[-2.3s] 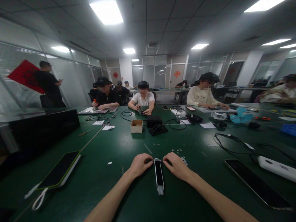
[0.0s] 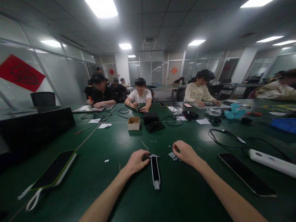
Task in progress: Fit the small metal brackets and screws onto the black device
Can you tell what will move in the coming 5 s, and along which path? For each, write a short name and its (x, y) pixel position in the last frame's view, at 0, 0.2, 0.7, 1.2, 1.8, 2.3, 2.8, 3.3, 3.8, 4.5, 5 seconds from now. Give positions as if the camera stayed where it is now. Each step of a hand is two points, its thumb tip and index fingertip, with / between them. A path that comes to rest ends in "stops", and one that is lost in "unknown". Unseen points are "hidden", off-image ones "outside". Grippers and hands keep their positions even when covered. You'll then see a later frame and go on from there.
left hand: (149, 160)/(150, 154) (147, 157)/(149, 152) (155, 162)/(158, 162) (155, 162)/(156, 160) (146, 157)/(147, 156) (148, 158)/(149, 157) (149, 158)/(149, 157) (150, 157)/(150, 157) (149, 159)/(150, 154) stops
right hand: (174, 149)/(174, 150) (164, 154)/(162, 155) (158, 160)/(157, 162) (156, 160)/(156, 162) (162, 156)/(161, 156) (161, 158)/(159, 158) (161, 158)/(159, 158) (161, 157)/(159, 157) (172, 147)/(171, 146) (176, 154)/(176, 155) (182, 145)/(181, 146)

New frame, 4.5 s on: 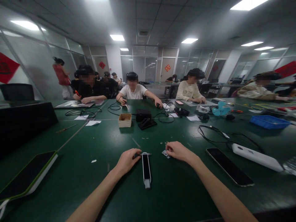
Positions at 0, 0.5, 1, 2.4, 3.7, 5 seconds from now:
right hand: (167, 151)/(167, 152) (173, 142)/(172, 142) (168, 145)/(168, 146) (173, 145)/(174, 148) (152, 153)/(150, 154) (153, 156)/(149, 153)

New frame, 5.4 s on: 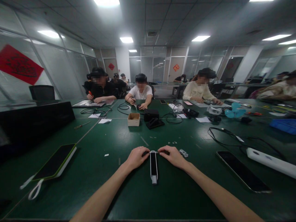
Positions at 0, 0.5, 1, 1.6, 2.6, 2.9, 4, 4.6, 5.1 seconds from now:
small metal bracket: (184, 153) (184, 153) (184, 153) hidden (184, 144) (184, 144) (185, 146) stops
right hand: (161, 154)/(158, 152) (161, 154)/(159, 152) (160, 154)/(158, 152) (170, 145)/(167, 143) (186, 146)/(186, 147) (184, 146)/(184, 146) (164, 151)/(163, 151) (160, 155)/(160, 154) (160, 155)/(159, 153)

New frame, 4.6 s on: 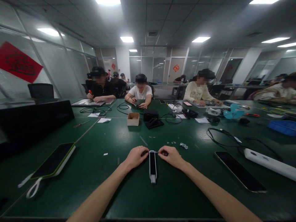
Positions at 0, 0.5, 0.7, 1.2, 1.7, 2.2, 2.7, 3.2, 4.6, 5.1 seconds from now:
small metal bracket: (177, 154) (177, 154) (177, 154) (177, 154) (177, 154) (177, 154) (167, 148) (147, 148) (145, 154) hidden
left hand: (147, 154)/(149, 153) (147, 154)/(149, 153) (148, 154)/(149, 152) (148, 154)/(149, 153) (148, 154)/(149, 153) (148, 154)/(149, 151) (145, 149)/(147, 146) (147, 146)/(148, 148) (144, 150)/(145, 151) (145, 152)/(145, 152)
right hand: (159, 155)/(158, 154) (158, 155)/(158, 152) (158, 155)/(157, 153) (157, 155)/(155, 152) (157, 154)/(155, 153) (171, 146)/(171, 145) (167, 146)/(169, 149) (155, 152)/(155, 152) (158, 154)/(157, 155) (173, 144)/(173, 143)

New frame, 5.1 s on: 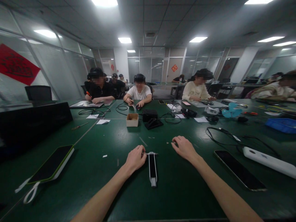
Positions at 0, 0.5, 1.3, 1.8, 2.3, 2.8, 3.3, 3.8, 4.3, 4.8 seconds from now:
small metal bracket: (179, 145) (176, 144) (162, 154) (160, 155) (162, 154) (161, 156) stops
small silver screw: (167, 142) (167, 142) (167, 142) (167, 142) (167, 142) (167, 142) hidden hidden hidden (152, 153)
left hand: (144, 153)/(145, 153) (145, 155)/(146, 154) (146, 155)/(146, 155) (146, 155)/(146, 155) (147, 155)/(147, 155) (148, 155)/(148, 155) (147, 151)/(147, 150) (153, 155)/(153, 155) (151, 155)/(154, 154) (147, 154)/(150, 152)
right hand: (173, 144)/(173, 143) (178, 147)/(179, 148) (159, 155)/(157, 153) (157, 156)/(157, 155) (158, 156)/(157, 154) (171, 144)/(168, 141) (165, 144)/(165, 146) (154, 153)/(154, 156) stops

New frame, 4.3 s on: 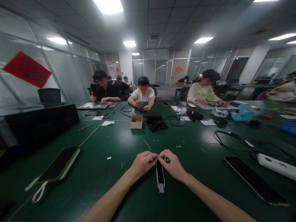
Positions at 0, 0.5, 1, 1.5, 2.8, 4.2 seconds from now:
left hand: (156, 159)/(159, 158) (151, 158)/(154, 156) (152, 160)/(153, 159) (152, 159)/(154, 158) stops
right hand: (159, 158)/(158, 160) (161, 157)/(159, 159) (167, 157)/(166, 158) (166, 159)/(165, 160) (172, 152)/(172, 153) (166, 159)/(164, 159)

